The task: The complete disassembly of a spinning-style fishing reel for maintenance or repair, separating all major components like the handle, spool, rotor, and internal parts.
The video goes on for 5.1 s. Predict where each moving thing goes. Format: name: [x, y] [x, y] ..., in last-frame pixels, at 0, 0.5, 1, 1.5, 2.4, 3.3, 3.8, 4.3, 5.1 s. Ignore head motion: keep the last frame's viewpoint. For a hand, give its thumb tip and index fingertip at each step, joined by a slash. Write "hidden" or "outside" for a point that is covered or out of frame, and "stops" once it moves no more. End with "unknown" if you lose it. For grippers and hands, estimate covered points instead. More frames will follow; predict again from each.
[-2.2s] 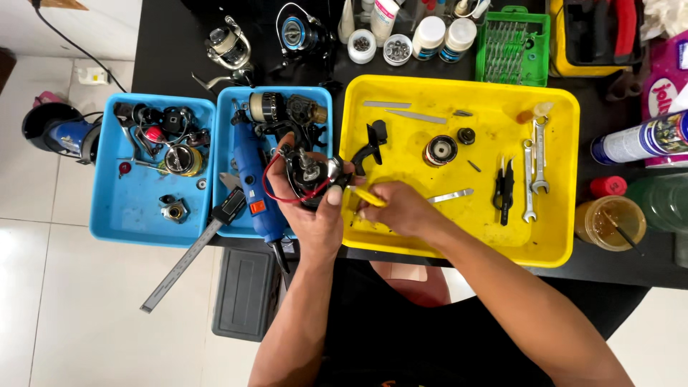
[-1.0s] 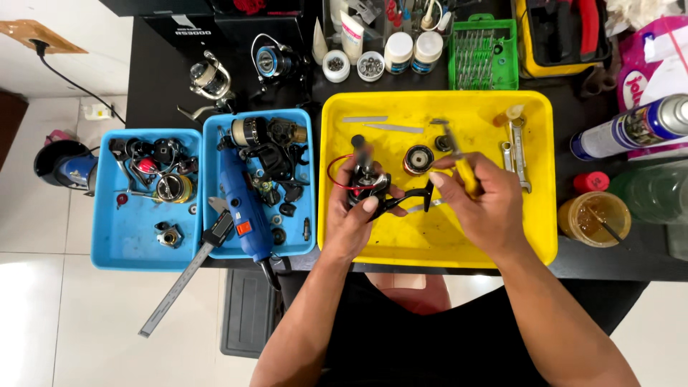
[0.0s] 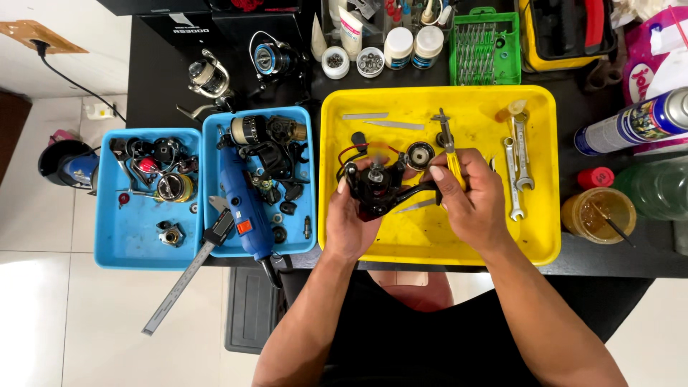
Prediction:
black spinning reel body: [376, 190] [372, 189] [364, 191] [361, 186] [365, 186] [362, 182] stops
yellow-handled screwdriver: [453, 161] [445, 159] [455, 179] [436, 206] [437, 207] [432, 191] [432, 191] [431, 188] [430, 185]
red bail wire: [357, 147] [380, 148] [379, 150] [373, 145] [375, 148] stops
left hand: [344, 182]/[376, 156] [333, 170]/[366, 158] [330, 168]/[371, 165] [320, 160]/[358, 161] [337, 175]/[364, 169] [335, 162]/[367, 165] [334, 157]/[364, 161] stops
right hand: [437, 169]/[436, 166] [431, 169]/[429, 164] [451, 184]/[444, 179] [440, 214]/[426, 198] [442, 210]/[414, 218] [433, 200]/[443, 195] [425, 197]/[437, 190] [428, 187]/[435, 193] [429, 183]/[435, 191]

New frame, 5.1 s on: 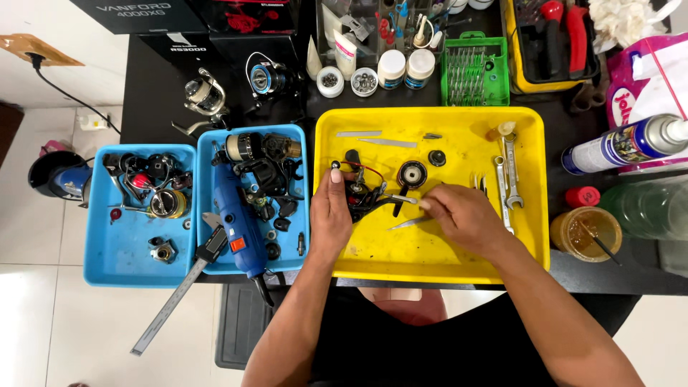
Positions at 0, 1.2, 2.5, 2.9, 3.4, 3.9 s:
black spinning reel body: [360, 197] [306, 194] [295, 193] [299, 193] [300, 193] [308, 195]
yellow-handled screwdriver: [424, 203] [431, 204] [440, 228] stops
red bail wire: [370, 169] [308, 154] [295, 155] [299, 154] [303, 154] [312, 154]
left hand: [332, 173]/[357, 179] [261, 180]/[299, 178] [249, 181]/[289, 177] [253, 180]/[293, 176] [253, 180]/[295, 173] [263, 179]/[304, 172]
right hand: [422, 200]/[428, 208] [421, 214]/[431, 202] [368, 180]/[376, 175] [377, 151]/[380, 140] [372, 156]/[387, 157] [327, 243]/[334, 240]

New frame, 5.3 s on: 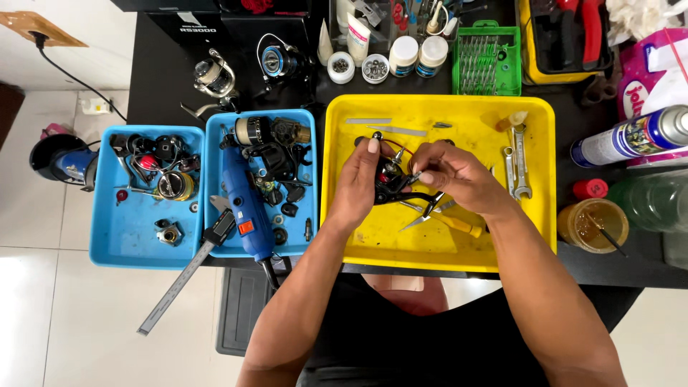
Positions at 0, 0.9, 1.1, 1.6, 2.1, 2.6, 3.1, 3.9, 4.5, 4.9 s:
black spinning reel body: [389, 182] [395, 187] [399, 188] [402, 188] [398, 186] [394, 184] [391, 185] [384, 180] [350, 175] [344, 167]
red bail wire: [400, 145] [407, 146] [407, 148] [409, 140] [411, 131] [417, 129] [411, 129] [468, 131] [460, 118] [496, 134]
left hand: [380, 142]/[406, 157] [380, 154]/[398, 165] [385, 157]/[400, 167] [395, 161]/[406, 163] [385, 152]/[405, 144] [383, 153]/[400, 145] [385, 153]/[401, 149] [360, 148]/[391, 158] [300, 142]/[353, 150] [291, 142]/[341, 141]
right hand: [421, 174]/[413, 168] [438, 167]/[427, 164] [433, 166]/[422, 165] [430, 164]/[428, 173] [421, 172]/[421, 176] [404, 183]/[410, 180] [397, 191]/[409, 183] [509, 120]/[488, 136] [495, 135]/[467, 141] [459, 156]/[447, 159]

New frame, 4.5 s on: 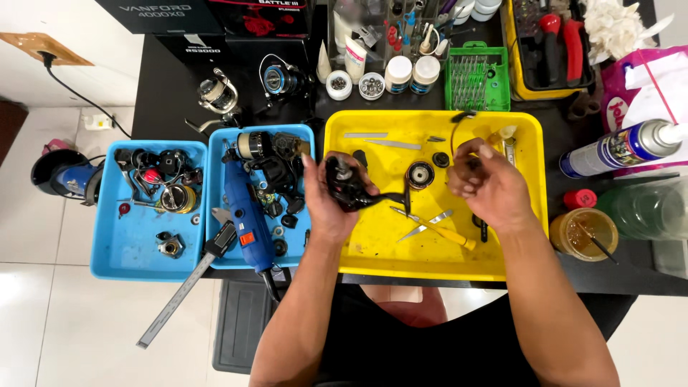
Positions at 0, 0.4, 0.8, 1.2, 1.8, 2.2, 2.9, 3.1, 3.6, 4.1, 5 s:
black spinning reel body: [348, 187] [342, 180] [319, 174] [303, 193] [313, 211] [312, 211] [317, 210] [318, 207] [317, 204] [324, 204] [352, 185]
red bail wire: [453, 133] [486, 148] [435, 173] [388, 197] [395, 224] [395, 224] [395, 224] [395, 224] [377, 239] [440, 253] [414, 236]
black reel crank handle: [360, 160] [360, 160] [360, 160] [360, 160] [338, 180] [350, 166] [458, 143] [469, 148] stops
left hand: [301, 156]/[351, 164] [292, 156]/[340, 155] [270, 165]/[308, 147] [245, 184]/[293, 167] [260, 199]/[308, 186] [261, 201]/[311, 188] [263, 198]/[313, 186] [265, 198]/[312, 186] [264, 197]/[311, 182] [278, 192]/[319, 182] [336, 163]/[346, 157]
right hand: [486, 149]/[460, 154] [452, 169]/[441, 172] [402, 232]/[396, 238] [364, 238]/[369, 243] [360, 189]/[366, 181] [370, 166]/[362, 164] [450, 161]/[455, 159] [415, 205]/[416, 200] [364, 210]/[374, 208] [427, 216]/[427, 208] [437, 234]/[443, 221]

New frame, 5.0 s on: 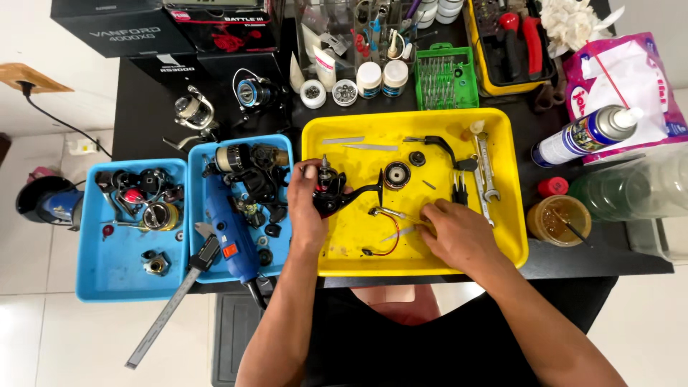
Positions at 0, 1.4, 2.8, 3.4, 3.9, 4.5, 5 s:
black spinning reel body: [330, 190] [338, 179] [362, 194] [362, 194] [348, 191] [335, 180] [332, 180]
yellow-handled screwdriver: [414, 220] [429, 205] [279, 210] [307, 206] [381, 187] [402, 206] [346, 221]
left hand: [312, 170]/[322, 164] [351, 193]/[320, 158] [375, 196]/[363, 176] [378, 197]/[364, 175] [370, 195]/[336, 169] [318, 176]/[334, 160] [314, 176]/[332, 165]
right hand: [419, 232]/[424, 219] [450, 214]/[448, 202] [386, 188]/[383, 186] [388, 186]/[385, 181] [414, 187]/[410, 174] [414, 211]/[410, 200] [392, 226]/[384, 210]

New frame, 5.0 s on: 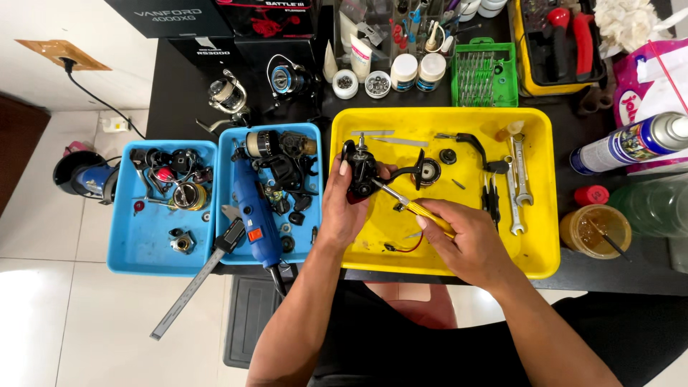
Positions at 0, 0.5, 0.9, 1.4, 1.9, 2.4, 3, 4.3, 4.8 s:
yellow-handled screwdriver: [417, 209] [415, 210] [413, 212] [416, 209] [421, 207] [439, 207] [438, 204] stops
left hand: [344, 167]/[362, 156] [342, 166]/[365, 149] [341, 168]/[368, 151] [344, 174]/[360, 157] [367, 182]/[361, 155] [376, 187]/[361, 151] stops
right hand: [420, 223]/[413, 206] [421, 222]/[412, 206] [417, 223]/[408, 206] [420, 223]/[411, 203] [428, 219]/[419, 202] [458, 215]/[439, 213] [442, 216]/[443, 200] [435, 197]/[434, 228] [434, 209]/[445, 208]

